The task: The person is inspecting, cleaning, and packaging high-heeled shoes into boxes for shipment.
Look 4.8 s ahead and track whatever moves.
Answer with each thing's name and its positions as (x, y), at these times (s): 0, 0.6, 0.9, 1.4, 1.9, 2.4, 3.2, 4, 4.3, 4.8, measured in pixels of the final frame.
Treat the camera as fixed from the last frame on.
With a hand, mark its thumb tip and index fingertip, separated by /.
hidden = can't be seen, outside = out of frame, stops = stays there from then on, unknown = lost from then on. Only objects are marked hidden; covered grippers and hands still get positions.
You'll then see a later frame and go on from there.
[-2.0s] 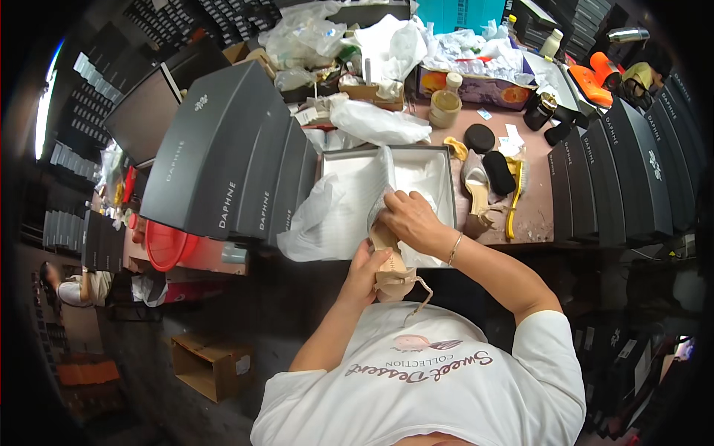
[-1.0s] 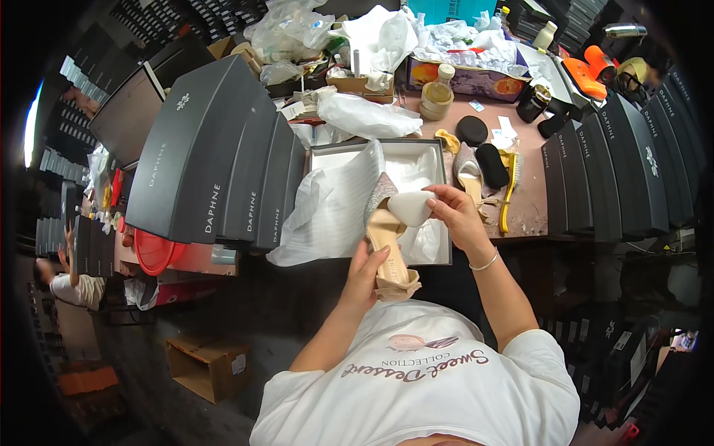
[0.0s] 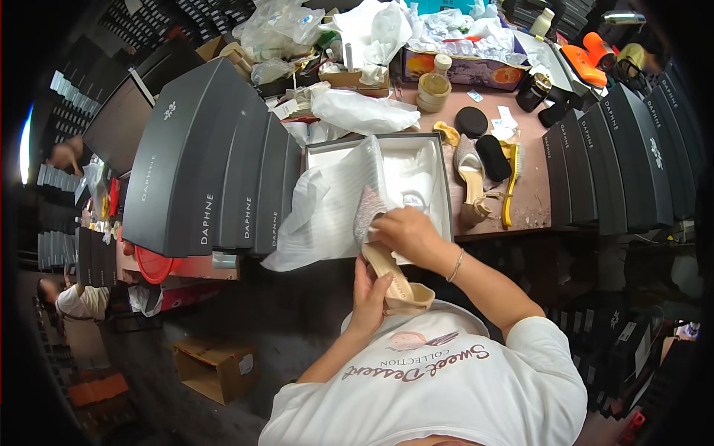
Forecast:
glittery beige high-heeled shoe: (378, 252) (379, 249) (377, 257) (377, 245) (394, 253) (348, 215) (425, 224) (496, 178) (430, 201) (435, 194)
white toe insert: (376, 224) (376, 228) (375, 227) (373, 226) (396, 225) (341, 194) hidden hidden hidden hidden
white fabric shoe bag: (364, 111) (364, 111) (364, 111) (364, 111) (364, 111) (364, 111) (364, 111) (387, 121) (393, 174) (386, 205)
left hand: (392, 275)/(378, 247) (385, 267)/(374, 241) (381, 273)/(375, 252) (380, 265)/(372, 242) (399, 276)/(385, 246) (356, 233)/(349, 210) (407, 253)/(401, 227) (366, 102)/(377, 98) (372, 136)/(388, 139) (365, 240)/(360, 225)
right hand: (376, 237)/(381, 233) (394, 229)/(386, 218) (387, 219)/(369, 189) (404, 213)/(400, 192) (397, 230)/(395, 189) (425, 268)/(416, 260) (426, 274)/(430, 224) (496, 218)/(481, 185) (433, 233)/(419, 209) (442, 203)/(427, 188)

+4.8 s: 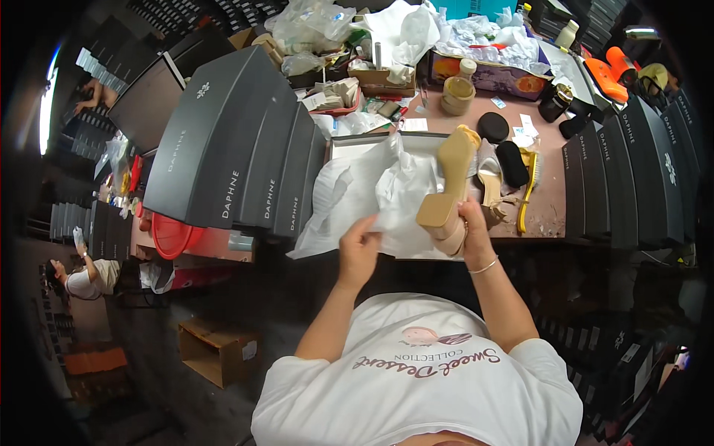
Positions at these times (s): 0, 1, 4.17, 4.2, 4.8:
glittery beige high-heeled shoe: (452, 192) (495, 203) (543, 218) (544, 219) (535, 223)
white fabric shoe bag: (404, 201) (306, 154) (535, 219) (536, 221) (530, 226)
white ribbed foam sheet: (366, 184) (366, 184) (379, 174) (374, 168) (415, 199)
small white and blue sachet: (441, 193) (441, 193) (435, 210) (438, 225) (447, 190)
left hand: (381, 233)/(378, 218) (249, 150)/(235, 124) (367, 122)/(373, 112) (361, 118)/(369, 104) (428, 182)/(430, 177)
right hand: (458, 201)/(445, 186) (512, 222)/(484, 205) (565, 229)/(547, 204) (565, 230)/(547, 205) (544, 242)/(531, 215)

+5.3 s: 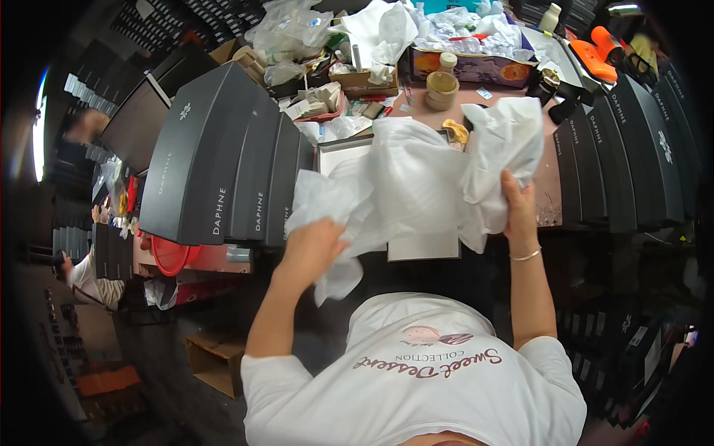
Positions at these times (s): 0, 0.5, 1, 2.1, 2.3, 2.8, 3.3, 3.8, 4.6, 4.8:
glittery beige high-heeled shoe: (502, 162) (525, 166) (533, 158) hidden hidden hidden hidden hidden hidden hidden
white fabric shoe bag: (500, 165) (521, 171) (532, 160) hidden hidden hidden hidden hidden hidden hidden
white fabric shoe bag: (324, 229) (312, 329) (320, 295) (371, 250) (371, 250) (371, 250) (391, 205) (291, 186) (352, 202) (358, 205)
white ribbed foam sheet: (407, 184) (418, 188) (414, 200) (451, 194) (454, 187) (453, 197) (469, 194) stops
left hand: (346, 244)/(340, 233) (374, 285)/(353, 267) (306, 234)/(314, 231) (370, 154)/(384, 153) (375, 191)/(380, 176) (428, 208)/(433, 184) (404, 178)/(380, 133) (255, 181)/(248, 168) (333, 200)/(336, 188) (337, 190)/(339, 183)
right hand: (503, 171)/(501, 155) (530, 173)/(526, 157) (529, 163)/(530, 158) (405, 218)/(405, 194) (446, 191)/(436, 183) (524, 229)/(528, 213) (412, 204)/(412, 206) (529, 216)/(529, 208) (475, 209)/(477, 194) (482, 208)/(482, 192)

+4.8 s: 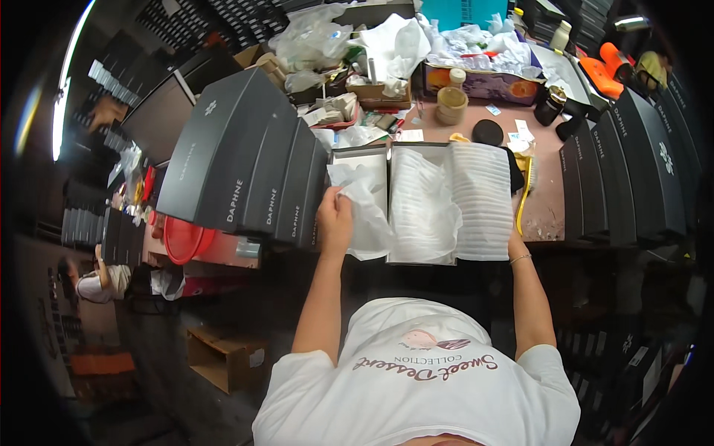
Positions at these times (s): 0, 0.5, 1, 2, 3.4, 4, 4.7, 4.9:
glittery beige high-heeled shoe: hidden (490, 253) (440, 217) (444, 195) (428, 200) hidden hidden hidden
white fabric shoe bag: (363, 214) (404, 190) (395, 186) (439, 193) (429, 203) hidden hidden hidden
white ribbed foam sheet: (453, 203) (453, 203) (453, 203) (453, 203) (453, 203) (417, 191) hidden hidden
dark gray shoebox lid with white logo: (357, 201) (357, 201) (357, 201) (357, 201) (357, 201) (354, 205) (431, 196) (424, 205)
left hand: (342, 197)/(344, 191) (371, 159)/(368, 153) (387, 196)/(388, 184) (435, 292)/(429, 259) (440, 193)/(413, 176) (384, 244)/(378, 236) (394, 231)/(401, 239) (394, 248)/(384, 254)
right hand: (482, 220)/(483, 204) (556, 291)/(517, 255) (500, 215)/(470, 210) (433, 225)/(425, 206) (448, 270)/(445, 270) (402, 243)/(400, 207) (464, 229)/(475, 209) (446, 223)/(452, 207)

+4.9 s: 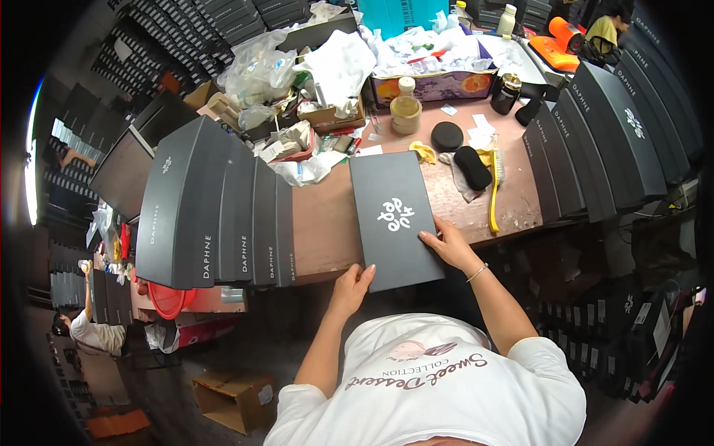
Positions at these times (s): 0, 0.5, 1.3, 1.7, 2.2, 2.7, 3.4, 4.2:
dark gray shoebox base: (397, 226) (417, 187) (628, 110) stops
dark gray shoebox lid with white logo: (395, 220) (423, 178) (643, 96) stops
dark gray shoebox base: (205, 204) (205, 204) (190, 203) (241, 222) (414, 225) (405, 222) stops
dark gray DAPHNE shoebox lid: (168, 202) (168, 202) (157, 197) (204, 193) (411, 215) (311, 236) (322, 238) (322, 238)
black high-heeled sandal: hidden hidden hidden hidden hidden (406, 200) (421, 199) (370, 238)
left hand: (373, 267)/(364, 275) (385, 246)/(398, 227) (131, 235)/(121, 232) (169, 243)/(174, 230) (372, 235)/(377, 235) (311, 260)/(294, 240) (426, 279)/(413, 277) (354, 222)/(372, 205)
right hand: (420, 234)/(423, 216) (464, 253)/(484, 202) (480, 225)/(479, 206) (310, 238)/(304, 202) (452, 225)/(444, 232) (401, 246)/(394, 222) (459, 206)/(453, 194) (420, 257)/(407, 239)

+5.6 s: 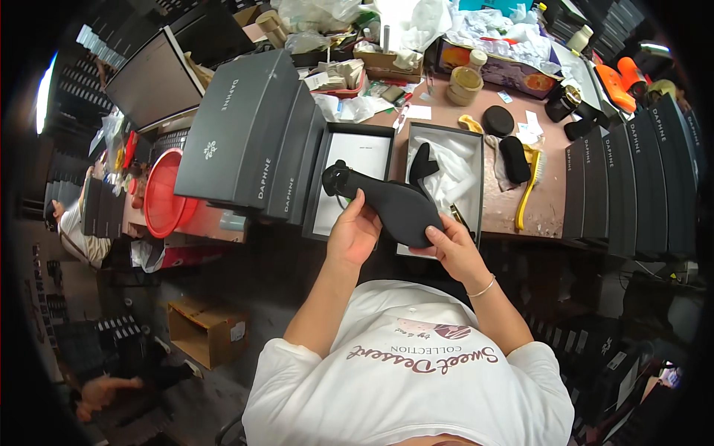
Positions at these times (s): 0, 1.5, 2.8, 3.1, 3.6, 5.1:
black high-heeled sandal: (385, 201) (385, 161) (384, 236) (408, 255) (400, 252) (346, 180)
black oblong shoe sponge: (514, 159) (407, 201) (443, 255) (453, 247) (475, 228) hidden
left hand: (359, 191)/(368, 186) (365, 151)/(389, 142) (369, 234)/(397, 229) (403, 259)/(411, 269) (399, 273)/(407, 266) (343, 161)/(342, 165)
right hand: (430, 226)/(417, 216) (404, 211)/(400, 200) (445, 261)/(438, 246) (446, 241)/(439, 227) (466, 242)/(465, 189) (417, 278)/(410, 255)

